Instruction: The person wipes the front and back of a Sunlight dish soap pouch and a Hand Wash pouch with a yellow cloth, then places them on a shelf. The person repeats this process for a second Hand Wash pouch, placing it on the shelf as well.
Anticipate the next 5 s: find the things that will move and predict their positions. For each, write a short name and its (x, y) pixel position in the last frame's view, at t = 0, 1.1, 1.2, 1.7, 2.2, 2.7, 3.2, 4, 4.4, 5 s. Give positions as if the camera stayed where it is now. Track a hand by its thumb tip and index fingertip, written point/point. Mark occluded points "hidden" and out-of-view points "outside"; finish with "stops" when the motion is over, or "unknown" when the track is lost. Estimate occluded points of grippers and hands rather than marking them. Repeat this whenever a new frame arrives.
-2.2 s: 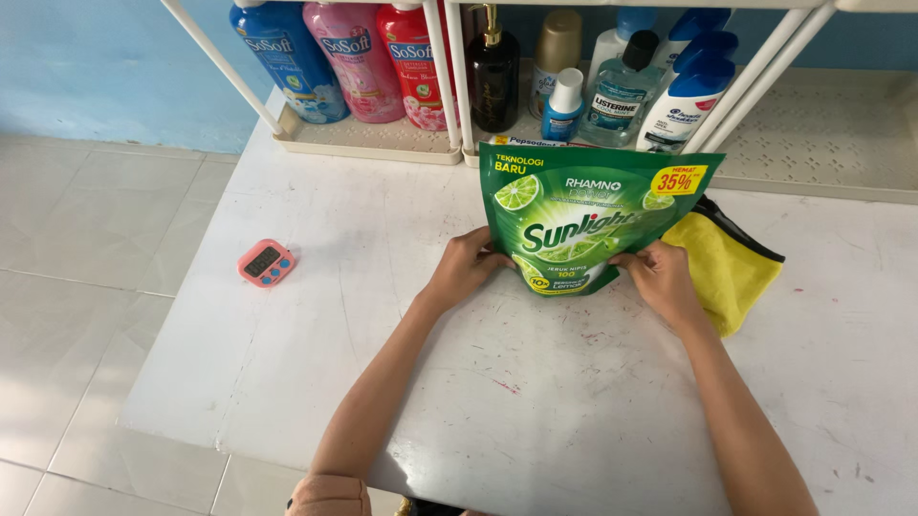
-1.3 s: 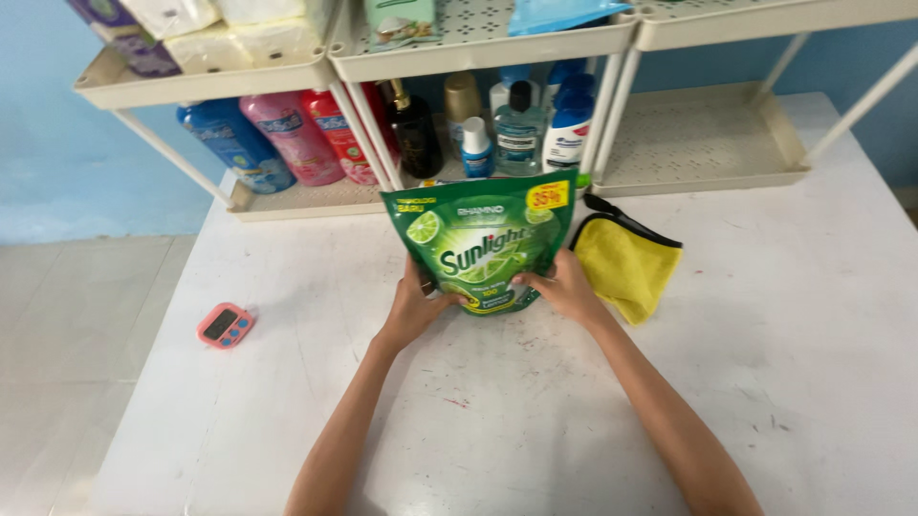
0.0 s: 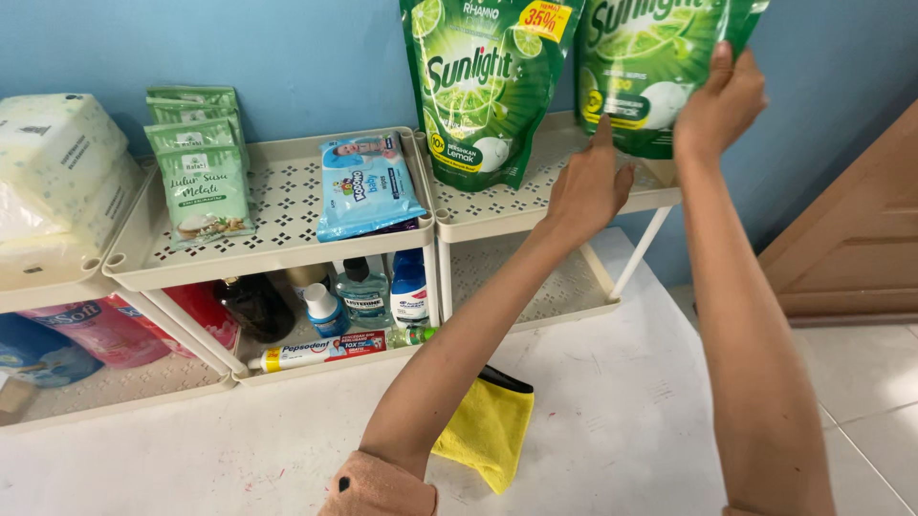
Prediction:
green Sunlight dish soap pouch: (653, 50) (603, 99) (608, 102) (588, 197) hidden hidden hidden hidden hidden hidden
green Sunlight dish soap pouch: hidden hidden hidden outside outside outside outside (386, 509) (347, 515) (377, 507)
left hand: (627, 171)/(598, 116) (571, 192)/(557, 148) (570, 190)/(569, 145) (692, 477)/(718, 461) outside outside outside (341, 404)/(339, 390) outside/(358, 474) outside/(304, 475)
right hand: (727, 42)/(709, 72) (612, 121)/(618, 110) (627, 123)/(657, 98) outside/(867, 501) outside outside outside (473, 502)/(487, 503) (389, 481)/(394, 430) (418, 458)/(428, 418)

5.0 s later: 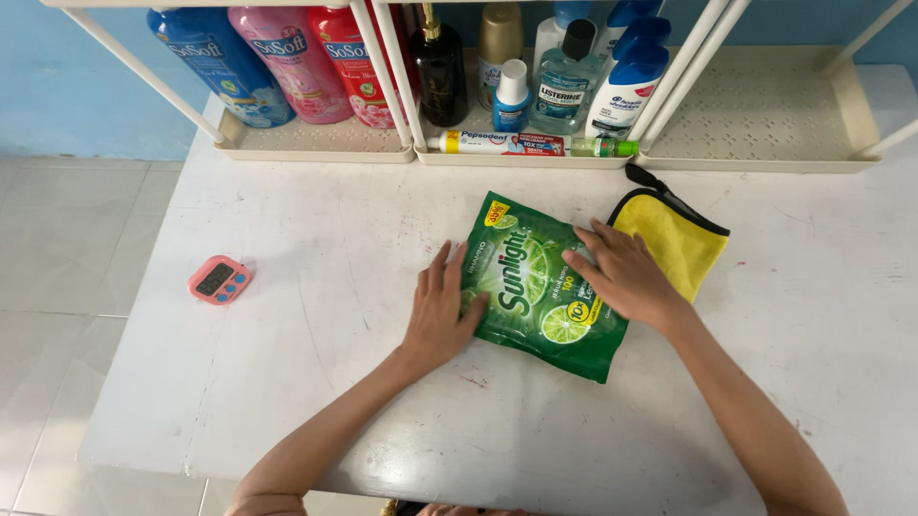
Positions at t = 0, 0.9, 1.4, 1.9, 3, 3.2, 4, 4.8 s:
green Sunlight dish soap pouch: (538, 284) (538, 250) (521, 247) (522, 232) (510, 228) (494, 251) (504, 227) (496, 225)
yellow cloth with black trim: (674, 241) (674, 241) (674, 241) (674, 241) (557, 259) (567, 193) (564, 259) (549, 261)
left hand: (486, 295)/(466, 241) (430, 209)/(438, 201) (445, 240)/(407, 168) (459, 235)/(471, 231) (486, 266)/(488, 245) (489, 278)/(494, 251) (480, 269)/(491, 247) (441, 257)/(483, 243)
right hand: (569, 259)/(580, 227) (624, 220)/(622, 228) (607, 239)/(598, 227) (592, 221)/(580, 225) (526, 325)/(525, 276) (516, 248)/(539, 188) (543, 312)/(539, 256) (529, 316)/(519, 255)

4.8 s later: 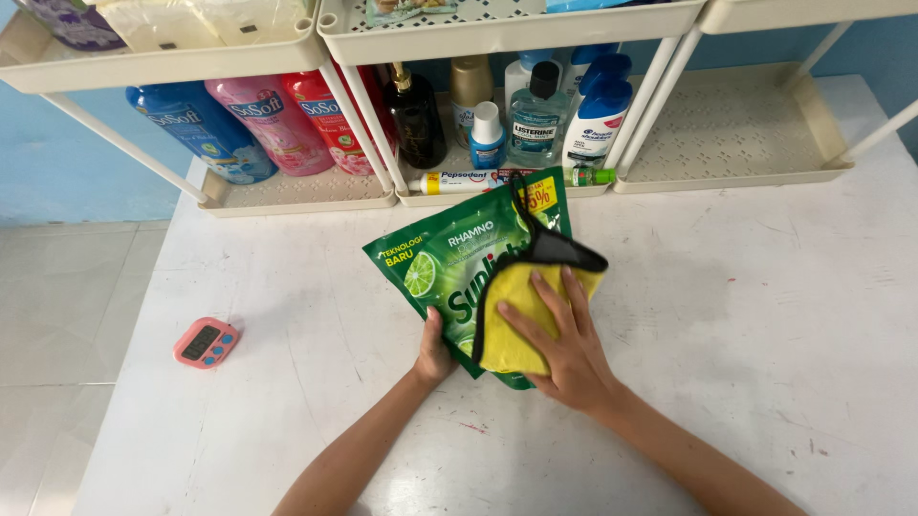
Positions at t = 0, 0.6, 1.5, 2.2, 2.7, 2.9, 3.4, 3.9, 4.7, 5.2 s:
green Sunlight dish soap pouch: (480, 272) (473, 263) (482, 262) (489, 260) (492, 260) (500, 262) (500, 263) (503, 294) (501, 270) (498, 272)
yellow cloth with black trim: (534, 308) (505, 283) (487, 301) (499, 334) (477, 309) (517, 364) (520, 365) (502, 259) (540, 332) (548, 263)
left hand: (429, 308)/(470, 289) (426, 308)/(468, 286) (412, 297)/(470, 277) (405, 293)/(475, 276) (401, 282)/(477, 271) (438, 283)/(488, 280) (431, 285)/(489, 281) (436, 293)/(488, 281) (431, 294)/(488, 279) (436, 286)/(486, 271)
right hand: (520, 364)/(502, 307) (485, 342)/(468, 283) (483, 357)/(448, 310) (503, 361)/(453, 340) (478, 339)/(437, 316) (508, 388)/(479, 371) (514, 388)/(487, 368) (487, 313)/(464, 258) (526, 381)/(510, 325) (536, 311)/(540, 255)

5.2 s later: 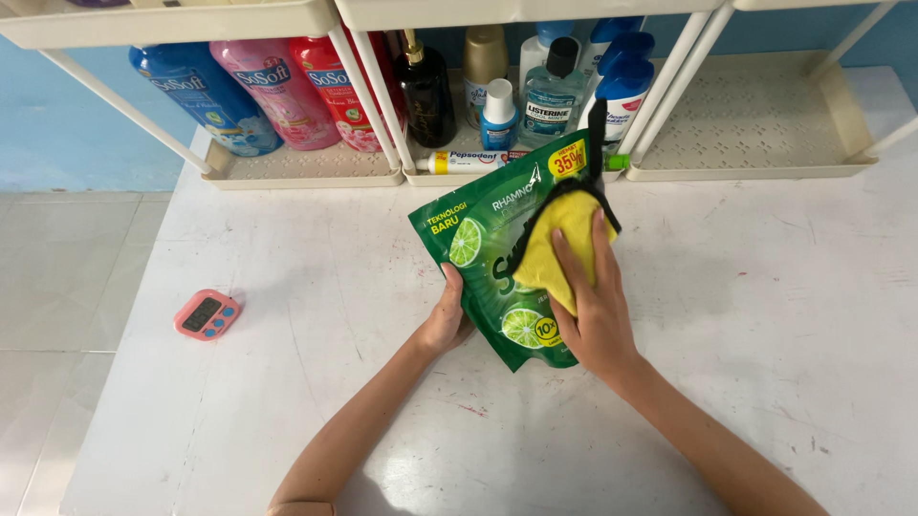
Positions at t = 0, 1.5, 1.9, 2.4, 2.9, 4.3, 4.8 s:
green Sunlight dish soap pouch: (509, 251) (512, 243) (543, 246) (520, 240) (525, 253) (501, 281) (508, 278)
yellow cloth with black trim: (565, 241) (538, 307) (471, 248) (510, 307) (522, 337) (527, 218) (565, 259)
left hand: (446, 263)/(496, 249) (439, 267)/(501, 255) (426, 272)/(482, 238) (425, 256)/(500, 250) (430, 258)/(498, 253) (418, 269)/(484, 251) (428, 281)/(492, 261)
right hand: (548, 291)/(556, 233) (520, 362)/(502, 304) (465, 283)/(431, 243) (510, 355)/(472, 309) (522, 360)/(482, 337) (520, 286)/(505, 222) (552, 315)/(553, 252)

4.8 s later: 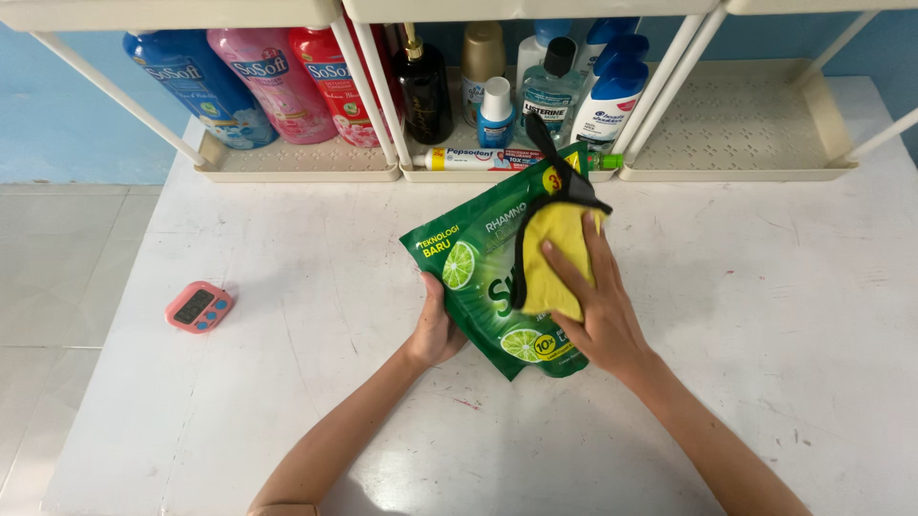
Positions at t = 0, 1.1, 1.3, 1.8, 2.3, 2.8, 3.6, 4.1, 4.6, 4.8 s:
green Sunlight dish soap pouch: (502, 272) (515, 198) (518, 196) (509, 239) (504, 238) (527, 242) (516, 216) (518, 217) (510, 219) (521, 221)
yellow cloth with black trim: (559, 254) (568, 254) (480, 256) (517, 246) (489, 223) (499, 220) (507, 290) (502, 291) (504, 290) (511, 288)
left hand: (423, 274)/(486, 256) (506, 298)/(497, 224) (486, 308)/(483, 258) (439, 238)/(486, 234) (417, 235)/(470, 222) (428, 243)/(478, 227) (420, 228)/(488, 225) (425, 228)/(494, 230) (413, 230)/(482, 225) (426, 234)/(491, 233)
right hand: (546, 308)/(548, 246) (548, 279)/(568, 253) (471, 290)/(502, 251) (505, 307)/(506, 235) (457, 280)/(438, 221) (455, 278)/(445, 227) (491, 336)/(457, 291) (482, 322)/(459, 287) (494, 335)/(457, 290) (487, 327)/(463, 280)

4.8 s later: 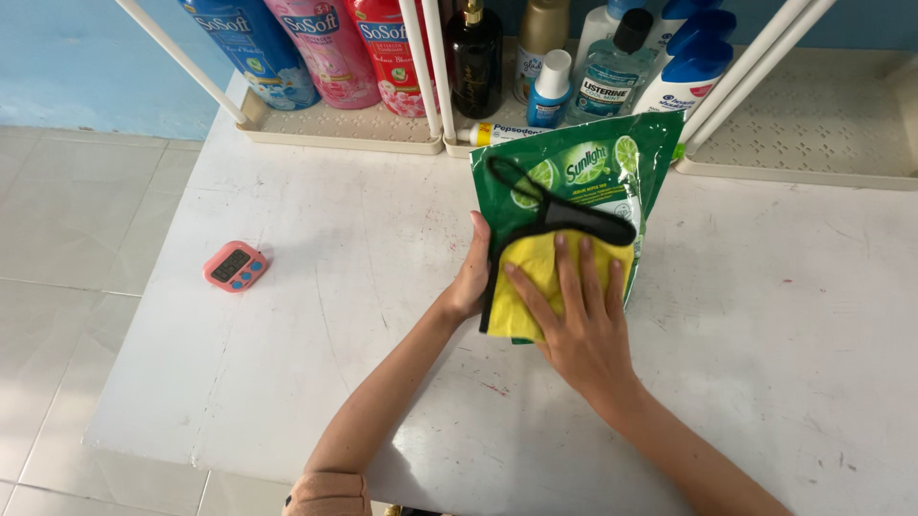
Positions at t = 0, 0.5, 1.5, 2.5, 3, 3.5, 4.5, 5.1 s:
green Sunlight dish soap pouch: (571, 208) (564, 207) (553, 232) (531, 240) (541, 230) (553, 245) (570, 243) (549, 245)
yellow cloth with black trim: (556, 278) (561, 280) (579, 218) (609, 183) (615, 262) (543, 172) (526, 181) (551, 172)
left hand: (470, 213)/(536, 218) (475, 214)/(530, 215) (469, 210)/(524, 204) (466, 214)/(517, 204) (463, 209)/(522, 203) (465, 221)/(515, 207) (450, 212)/(519, 194) (482, 231)/(506, 199)
right hand: (525, 316)/(509, 265) (524, 336)/(517, 269) (530, 282)/(533, 213) (572, 238)/(586, 174) (600, 309)/(609, 257) (512, 237)/(515, 166) (503, 242)/(508, 173) (538, 242)/(531, 168)

